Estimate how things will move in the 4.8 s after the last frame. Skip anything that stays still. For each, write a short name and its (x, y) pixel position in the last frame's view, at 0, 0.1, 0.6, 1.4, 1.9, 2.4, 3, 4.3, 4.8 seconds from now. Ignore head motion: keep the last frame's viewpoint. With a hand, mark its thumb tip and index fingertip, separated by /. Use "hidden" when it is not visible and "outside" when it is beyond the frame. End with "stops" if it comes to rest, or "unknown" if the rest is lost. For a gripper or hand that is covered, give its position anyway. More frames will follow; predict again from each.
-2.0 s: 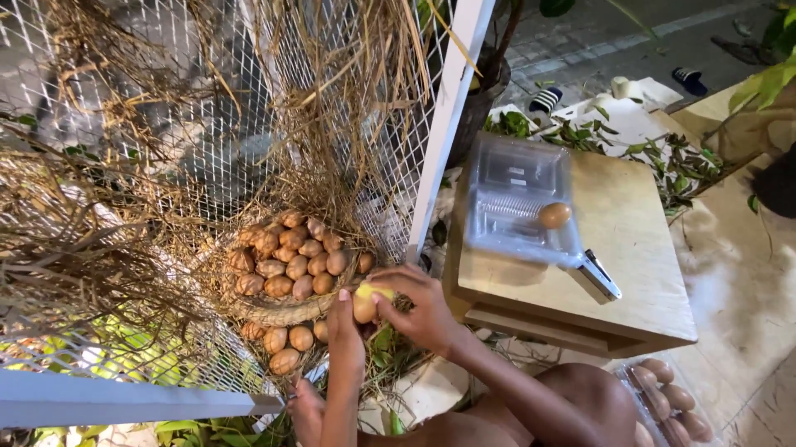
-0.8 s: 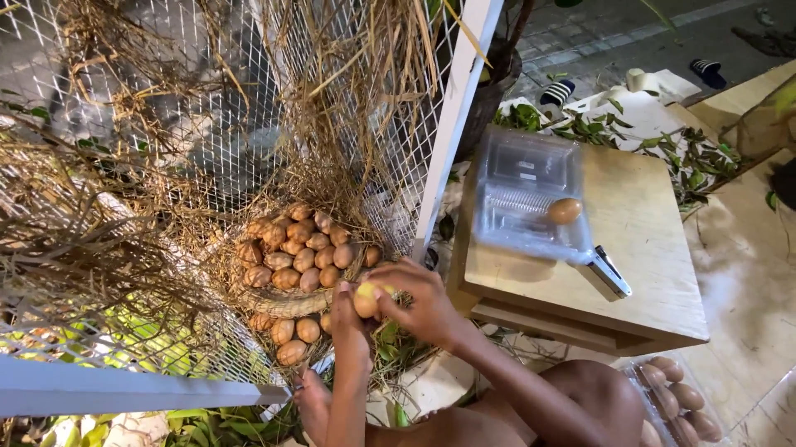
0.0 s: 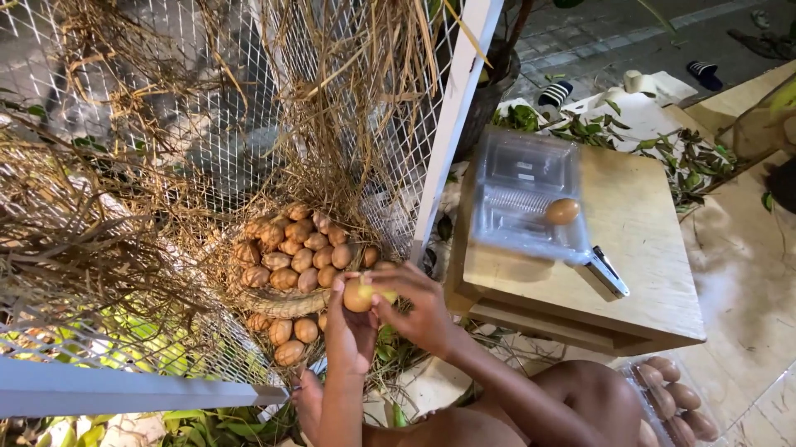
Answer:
brown egg: (357, 296) (355, 293) (362, 301) (413, 269) (535, 215) (554, 184) (528, 190) (529, 222) (529, 222)
yellow sponge: (378, 293) (377, 292) (368, 289) (446, 278) (570, 238) hidden hidden (379, 275) (339, 270)
left hand: (340, 281)/(356, 277) (338, 277)/(357, 277) (339, 284)/(366, 278) (416, 274)/(412, 247) (540, 228)/(531, 197) (542, 193)/(537, 177) (518, 196)/(522, 182) (346, 274)/(346, 264) (299, 289)/(297, 282)
right hand: (372, 296)/(366, 282) (372, 295)/(366, 283) (368, 293)/(359, 284) (425, 277)/(421, 256) (552, 230)/(554, 209) (566, 202)/(575, 183) (533, 207)/(543, 191) (358, 281)/(362, 270) (328, 276)/(326, 268)

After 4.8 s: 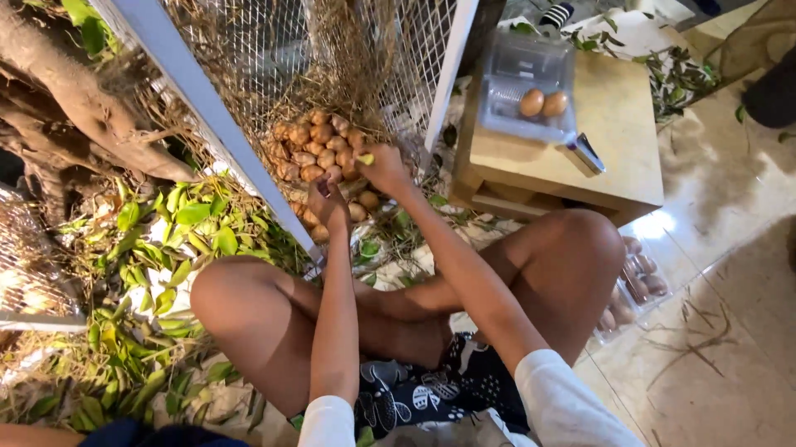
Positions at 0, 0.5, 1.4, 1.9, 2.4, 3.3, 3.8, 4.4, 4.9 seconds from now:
yellow sponge: (366, 159) (340, 141) (354, 136) (393, 202) (405, 223) (403, 234) (409, 224) (413, 224) (405, 225)
brown egg: hidden hidden (338, 144) (383, 206) (393, 237) (394, 247) (401, 245) (407, 241) (396, 238)
left hand: (329, 180)/(327, 175) (323, 148)/(316, 143) (332, 139)/(331, 146) (372, 194)/(386, 185) (387, 229)/(394, 227) (386, 231)/(396, 238) (396, 235)/(407, 241) (398, 228)/(409, 238) (384, 223)/(391, 223)
right hand: (357, 164)/(354, 158) (332, 142)/(332, 133) (341, 142)/(340, 127) (387, 216)/(395, 206) (401, 233)/(406, 201) (402, 245)/(402, 234) (409, 232)/(406, 222) (411, 234)/(409, 223) (401, 232)/(401, 224)

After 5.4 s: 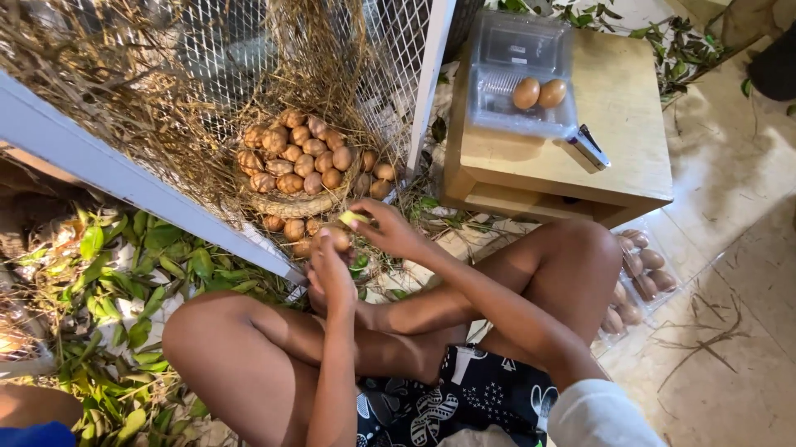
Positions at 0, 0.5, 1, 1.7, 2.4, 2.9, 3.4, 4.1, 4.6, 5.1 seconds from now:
yellow sponge: (352, 219) (405, 250) (380, 233) (378, 251) (378, 247) (376, 250) (375, 247) (372, 252) (372, 252) (385, 251)
brown egg: (336, 238) (333, 244) (368, 247) (371, 259) (378, 259) (368, 257) (367, 257) (373, 259) (365, 258) (367, 251)
left hand: (323, 231)/(329, 231) (322, 239)/(330, 241) (350, 236)/(371, 239) (354, 241)/(367, 247) (354, 240)/(375, 253) (350, 244)/(372, 252) (350, 240)/(373, 254) (356, 242)/(374, 256) (349, 245)/(371, 256) (351, 239)/(369, 239)
right hand: (351, 221)/(346, 211) (406, 249)/(397, 244) (378, 242)/(378, 231) (374, 265)/(374, 261) (379, 249)/(368, 242) (374, 260)/(363, 251) (375, 262)/(362, 252) (374, 255)/(365, 245) (375, 265)/(361, 253) (379, 259)/(379, 244)

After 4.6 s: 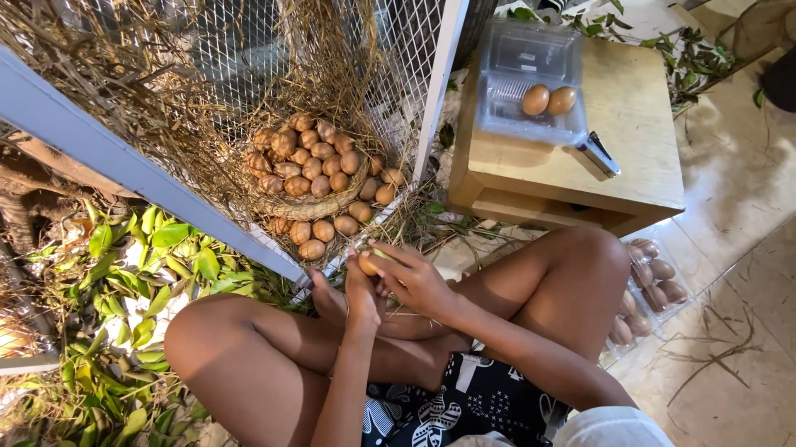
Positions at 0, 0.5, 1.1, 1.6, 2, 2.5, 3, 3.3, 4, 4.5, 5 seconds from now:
yellow sponge: (377, 257) (390, 256) (382, 259) (377, 264) (390, 249) (394, 253) (389, 266) (388, 265) (387, 264) (387, 256) (389, 271)
left hand: (354, 249)/(376, 261) (356, 243)/(374, 243) (362, 247)/(384, 251) (359, 245)/(379, 250) (372, 247)/(377, 255) (374, 252)/(381, 258) (365, 256)/(377, 262) (364, 254)/(380, 260) (366, 248)/(387, 259) stops
right hand: (380, 270)/(366, 257) (384, 264)/(384, 249) (382, 267)/(378, 259) (379, 278)/(375, 275) (390, 255)/(382, 248) (389, 256)/(385, 250) (381, 272)/(383, 267) (381, 270)/(383, 267) (381, 267)/(380, 264) (384, 259)/(380, 255) (381, 280)/(377, 277)

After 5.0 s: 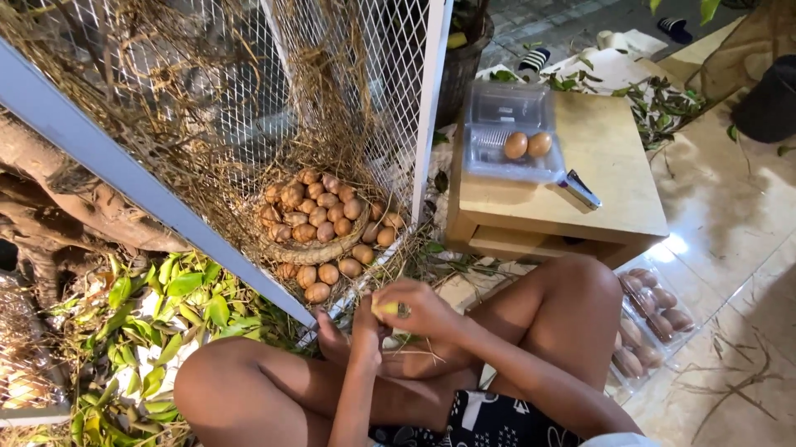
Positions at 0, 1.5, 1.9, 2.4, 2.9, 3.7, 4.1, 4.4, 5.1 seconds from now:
right hand: (380, 316)/(376, 313) (384, 302)/(384, 293) (387, 324)/(387, 316) (381, 322)/(381, 313) (389, 319)/(389, 314) (389, 319)/(384, 311) (390, 300)/(385, 295) (391, 309)/(391, 301) (392, 312)/(392, 303)

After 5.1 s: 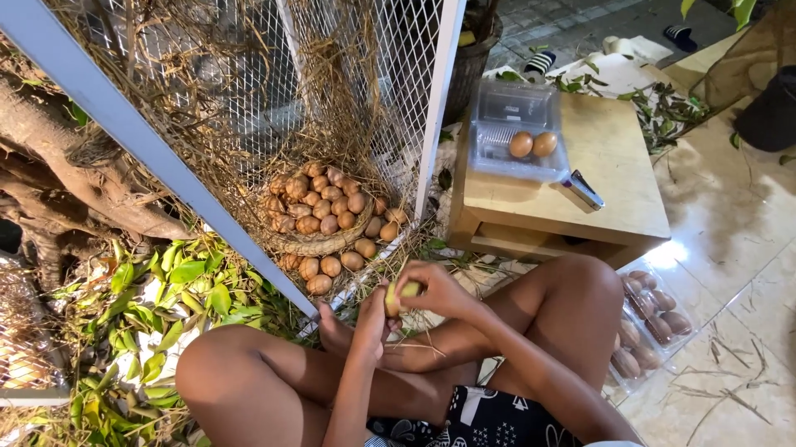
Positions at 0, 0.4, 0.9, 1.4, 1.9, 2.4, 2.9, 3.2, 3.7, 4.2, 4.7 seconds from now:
right hand: (396, 302)/(397, 294) (394, 310)/(398, 300) (397, 306)/(398, 297) (397, 306)/(397, 298) (401, 301)/(398, 292) (397, 288)/(396, 283) (394, 288)/(393, 285) (398, 284)/(396, 281) (391, 282)/(389, 278) (392, 289)/(388, 287) (384, 304)/(384, 295)

